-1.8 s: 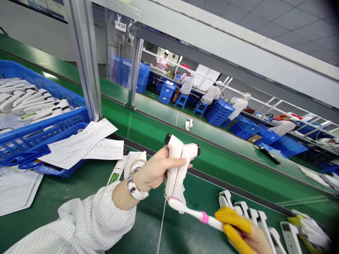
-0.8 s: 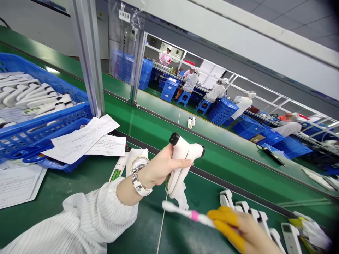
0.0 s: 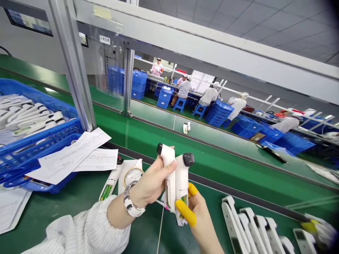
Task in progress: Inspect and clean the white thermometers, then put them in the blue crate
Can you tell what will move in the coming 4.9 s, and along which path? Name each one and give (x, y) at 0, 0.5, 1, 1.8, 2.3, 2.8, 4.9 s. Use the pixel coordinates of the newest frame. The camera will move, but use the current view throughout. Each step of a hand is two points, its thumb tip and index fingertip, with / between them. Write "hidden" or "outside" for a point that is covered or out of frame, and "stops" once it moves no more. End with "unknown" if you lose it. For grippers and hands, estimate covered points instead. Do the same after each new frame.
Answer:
white thermometer: (169, 176) (177, 180) (180, 182) (177, 184) (173, 178) (177, 180) hidden
white thermometer: (182, 188) (192, 186) (194, 184) (191, 186) (200, 184) (192, 180) hidden
left hand: (177, 159)/(173, 148) (184, 171)/(181, 156) (189, 178)/(185, 160) (186, 173)/(183, 160) (181, 166)/(179, 155) (179, 163)/(182, 154) unknown
right hand: (175, 198)/(175, 185) (192, 192)/(187, 179) (191, 191)/(185, 180) (189, 190)/(184, 176) (202, 188)/(195, 182) (195, 189)/(193, 173) unknown

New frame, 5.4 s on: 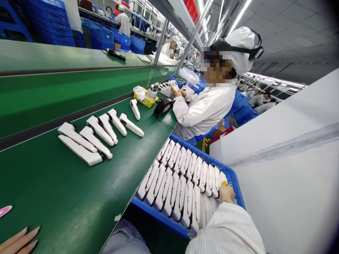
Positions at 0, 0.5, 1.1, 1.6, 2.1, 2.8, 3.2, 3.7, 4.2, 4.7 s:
white thermometer: (118, 123) (118, 123) (117, 122) (14, 154) hidden hidden hidden hidden hidden hidden
white thermometer: (132, 126) (132, 126) (129, 120) (70, 132) outside hidden hidden hidden hidden hidden
right hand: (220, 182)/(223, 182) (193, 150)/(196, 146) (119, 127)/(122, 125) unknown

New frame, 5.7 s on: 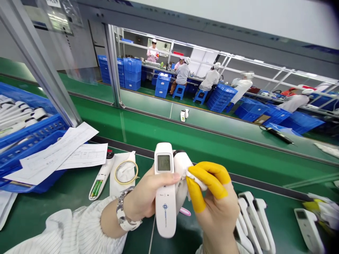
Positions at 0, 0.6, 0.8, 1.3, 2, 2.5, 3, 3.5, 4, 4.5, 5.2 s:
white thermometer: (165, 190) (166, 190) (167, 190) (166, 191) (166, 191) (163, 192) (154, 189) (149, 174) (155, 171) (152, 171) (159, 166)
white thermometer: (181, 175) (183, 177) (183, 177) (183, 178) (183, 178) (183, 181) (173, 187) (166, 172) (172, 168) (170, 168) (174, 168)
white cleaning cloth: (197, 181) (202, 183) (202, 183) (202, 185) (201, 184) (203, 184) (205, 182) (173, 188) stops
left hand: (182, 174)/(184, 173) (185, 178)/(188, 171) (186, 178)/(190, 171) (187, 178)/(191, 173) (184, 177)/(188, 169) (179, 174)/(192, 174) (166, 162)/(189, 168) (157, 149)/(175, 147) (153, 139)/(176, 143) (147, 136)/(176, 142) (159, 146)/(163, 136)
right hand: (190, 179)/(190, 169) (192, 174)/(196, 173) (192, 175)/(196, 173) (191, 176)/(196, 173) (190, 175)/(195, 174) (200, 173)/(204, 172) (213, 164)/(214, 164) (164, 197)/(155, 183) (166, 189)/(164, 171) (165, 203)/(163, 174) (170, 196)/(167, 185)

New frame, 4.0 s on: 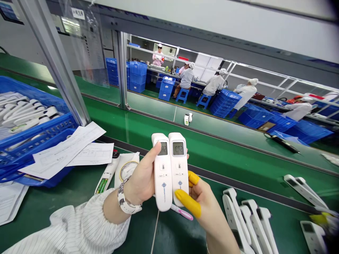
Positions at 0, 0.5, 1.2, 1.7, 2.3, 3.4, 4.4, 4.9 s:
white thermometer: (163, 172) (160, 172) (166, 168) (171, 171) (173, 175) (175, 172) (168, 169) (166, 167)
white thermometer: (179, 170) (177, 170) (180, 171) (183, 173) (195, 180) (192, 174) (189, 173) (199, 184)
left hand: (161, 142)/(183, 146) (156, 138)/(183, 146) (167, 148)/(170, 139) (172, 154)/(173, 142) (183, 163)/(181, 152) (182, 161)/(183, 147) (171, 148)/(175, 145) (160, 145)/(179, 153)
right hand: (173, 190)/(170, 173) (171, 204)/(169, 176) (175, 198)/(172, 187) (179, 197)/(177, 172) (177, 195)/(183, 169) (195, 175)/(188, 159) (192, 168)/(186, 164) (201, 167)/(190, 166)

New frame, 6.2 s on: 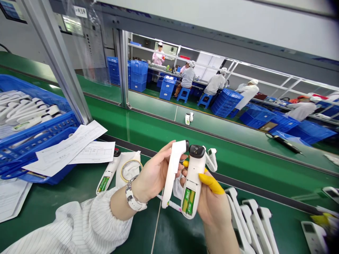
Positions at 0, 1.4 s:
white thermometer: (193, 182) (198, 173)
left hand: (173, 149)/(180, 144) (178, 154)/(187, 151)
right hand: (199, 172)/(193, 160) (200, 159)/(194, 154)

